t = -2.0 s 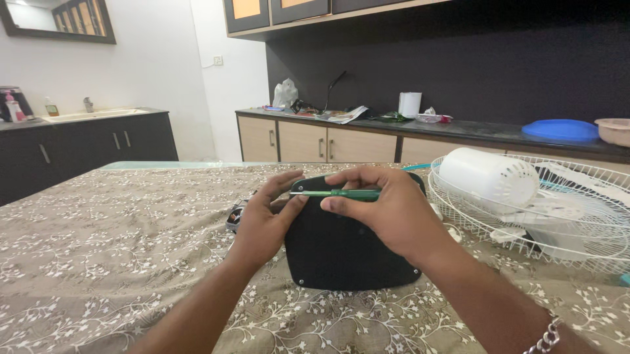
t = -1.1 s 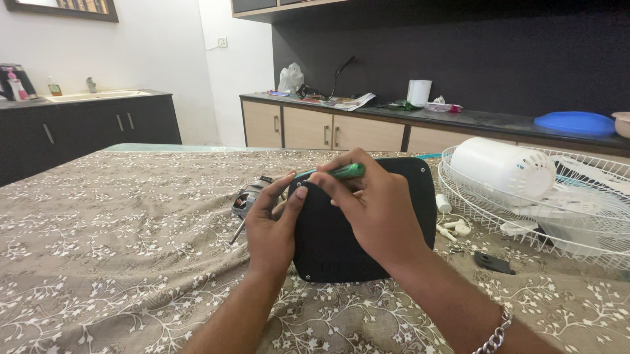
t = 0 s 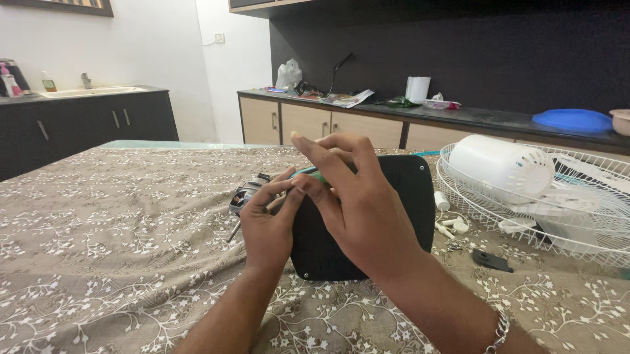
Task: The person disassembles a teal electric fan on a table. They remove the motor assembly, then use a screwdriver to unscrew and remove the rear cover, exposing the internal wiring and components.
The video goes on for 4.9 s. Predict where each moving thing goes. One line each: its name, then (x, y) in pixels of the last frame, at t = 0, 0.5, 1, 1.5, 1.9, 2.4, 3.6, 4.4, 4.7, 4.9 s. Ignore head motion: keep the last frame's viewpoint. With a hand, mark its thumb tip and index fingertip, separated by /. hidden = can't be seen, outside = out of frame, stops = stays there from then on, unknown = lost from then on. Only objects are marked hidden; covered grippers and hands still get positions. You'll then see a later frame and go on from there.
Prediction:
green screwdriver: (315, 178) hidden hidden hidden hidden hidden (310, 203) hidden hidden hidden
left hand: (297, 189)/(299, 183) (294, 193)/(297, 181) (285, 192)/(287, 175) (290, 195)/(288, 179) (289, 193)/(288, 177) (291, 196)/(290, 174) (290, 192)/(286, 177) (288, 194)/(282, 176) (291, 195)/(286, 180) (292, 197)/(289, 181)
right hand: (299, 181)/(297, 137) (298, 206)/(273, 170) (289, 205)/(269, 176) (291, 198)/(284, 164) (293, 197)/(279, 165) (292, 206)/(284, 188) (300, 212)/(295, 189) (298, 218)/(287, 190) (295, 213)/(285, 189) (292, 217)/(281, 187)

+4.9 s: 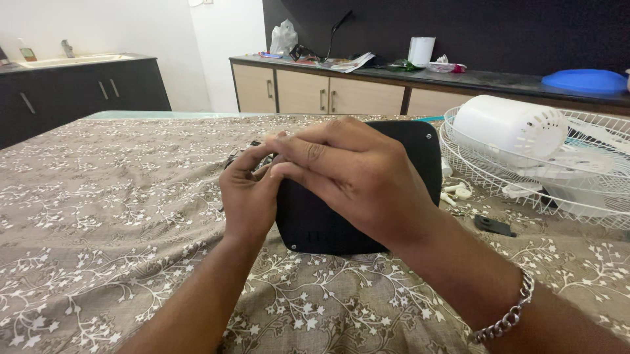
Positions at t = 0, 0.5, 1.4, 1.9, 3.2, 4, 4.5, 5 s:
green screwdriver: hidden hidden hidden hidden hidden (276, 176) (290, 168) hidden
left hand: (284, 162)/(281, 145) (284, 168)/(282, 138) (282, 154)/(284, 143) (282, 157)/(285, 140) (281, 160)/(281, 141) (299, 159)/(295, 153) (287, 155)/(293, 145) (288, 156)/(291, 140)
right hand: (282, 178)/(268, 142) (273, 183)/(259, 150) (284, 160)/(269, 141) (285, 173)/(269, 151) (285, 163)/(264, 145) (274, 193)/(237, 182) (281, 191)/(248, 172) (285, 182)/(265, 157)

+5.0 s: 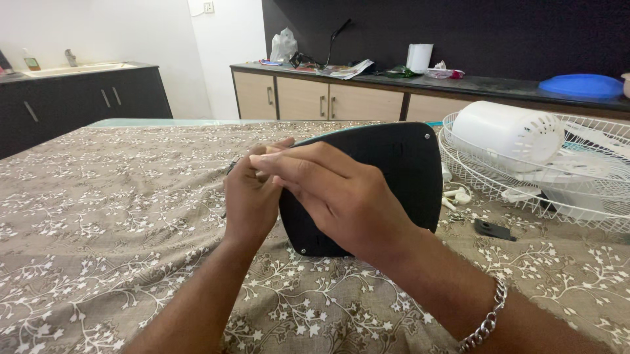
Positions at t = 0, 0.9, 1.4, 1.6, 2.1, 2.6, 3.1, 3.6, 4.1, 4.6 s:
green screwdriver: hidden hidden (303, 160) (304, 173) (307, 165) (311, 155) (372, 130) (405, 175) (399, 222) (427, 228)
left hand: (288, 163)/(290, 148) (293, 166)/(289, 144) (290, 168)/(292, 148) (294, 169)/(294, 143) (295, 169)/(295, 147) (299, 165)/(298, 147) (310, 168)/(294, 144) (306, 159)/(299, 151) (344, 179)/(343, 168) (381, 197)/(365, 157)
right hand: (284, 189)/(264, 165) (307, 184)/(281, 167) (289, 199)/(276, 161) (289, 183)/(276, 149) (291, 191)/(279, 167) (302, 171)/(309, 106) (372, 107)/(375, 72) (379, 121)/(362, 125) (352, 166)/(333, 167) (393, 181)/(384, 184)

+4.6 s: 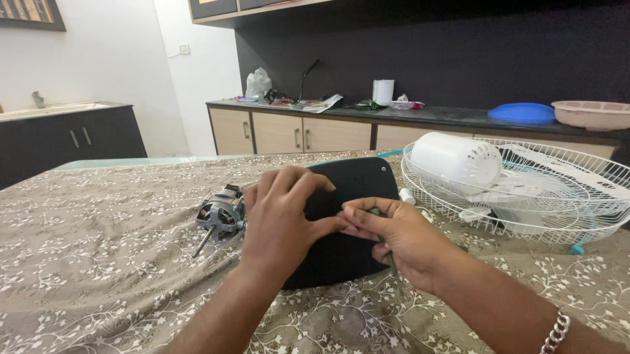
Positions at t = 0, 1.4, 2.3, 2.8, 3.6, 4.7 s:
green screwdriver: (388, 252) (390, 157) (379, 190) (379, 192) (377, 194) (377, 176)
teal fan body with black base cover: (330, 224) (311, 212) (303, 220) stops
small silver screw: (383, 168) (383, 168) (383, 168) (356, 164) (356, 165) hidden
left hand: (342, 226)/(325, 189) (365, 175)/(357, 138) (353, 174)/(359, 155) (356, 179)/(356, 159) (355, 177)/(357, 159) (357, 162)/(363, 161)
right hand: (354, 209)/(347, 211) (394, 142)/(377, 158) (379, 182)/(358, 182) (378, 183)/(370, 188) (378, 183)/(364, 192) (384, 157)/(365, 174)

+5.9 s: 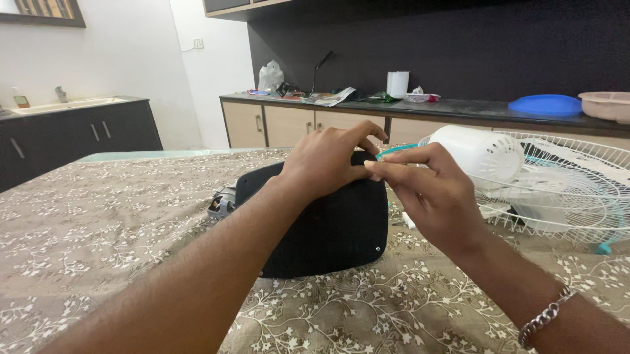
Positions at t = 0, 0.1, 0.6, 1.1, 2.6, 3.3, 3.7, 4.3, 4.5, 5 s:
green screwdriver: hidden hidden (401, 171) (400, 172) (386, 165) (391, 161) (390, 161) (392, 162) stops
left hand: (377, 175)/(377, 139) (376, 177)/(377, 138) (369, 169)/(368, 156) (375, 168)/(373, 151) (377, 167)/(373, 160) (380, 169)/(374, 158) (378, 169)/(370, 160) (377, 169)/(370, 155) (371, 179)/(372, 151) (372, 183)/(369, 160)
right hand: (386, 180)/(373, 163) (385, 183)/(376, 156) (389, 176)/(397, 163) (390, 176)/(391, 157) (386, 178)/(378, 142) (391, 174)/(386, 141) (388, 174)/(386, 145) (383, 180)/(377, 157) (392, 172)/(389, 149) (406, 165)/(402, 139)

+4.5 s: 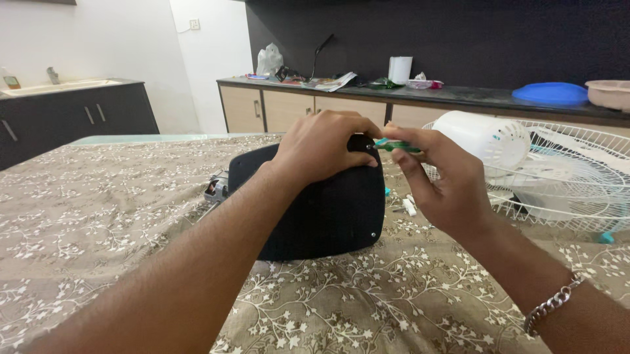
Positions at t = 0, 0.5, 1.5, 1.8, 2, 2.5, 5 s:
green screwdriver: (396, 147) (399, 144) (390, 154) (393, 153) (388, 153) (441, 137) (397, 222)
left hand: (372, 165)/(374, 135) (373, 169)/(370, 145) (363, 160)/(373, 145) (363, 158)/(373, 146) (364, 157)/(370, 145) (370, 161)/(375, 153) (195, 2)/outside
right hand: (396, 157)/(393, 132) (410, 149)/(407, 122) (396, 168)/(391, 152) (399, 162)/(391, 141) (375, 178)/(372, 154) (437, 117)/(437, 98) (384, 238)/(395, 242)

